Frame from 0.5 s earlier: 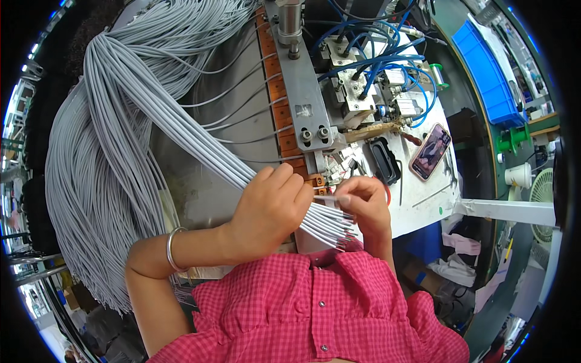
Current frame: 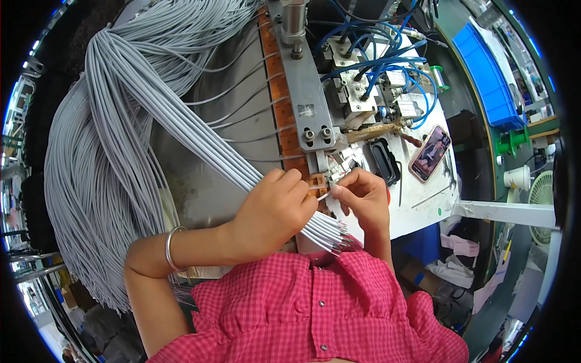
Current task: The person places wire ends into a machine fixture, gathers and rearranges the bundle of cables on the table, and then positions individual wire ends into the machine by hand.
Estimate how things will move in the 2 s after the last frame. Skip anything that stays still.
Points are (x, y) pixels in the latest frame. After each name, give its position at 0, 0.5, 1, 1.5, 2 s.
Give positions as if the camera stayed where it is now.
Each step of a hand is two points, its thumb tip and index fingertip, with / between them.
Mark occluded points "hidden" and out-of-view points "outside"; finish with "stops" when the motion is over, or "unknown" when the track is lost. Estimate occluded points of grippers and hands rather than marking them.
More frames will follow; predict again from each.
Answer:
single grey cable: (322, 196) (319, 189) (304, 175) (288, 159) (288, 159)
single grey cable: hidden hidden (330, 189) (321, 190) (318, 188)
left hand: (293, 213)/(298, 206) (291, 206)/(297, 203) (291, 210)/(308, 189) (286, 211)/(296, 200) (295, 213)/(300, 208)

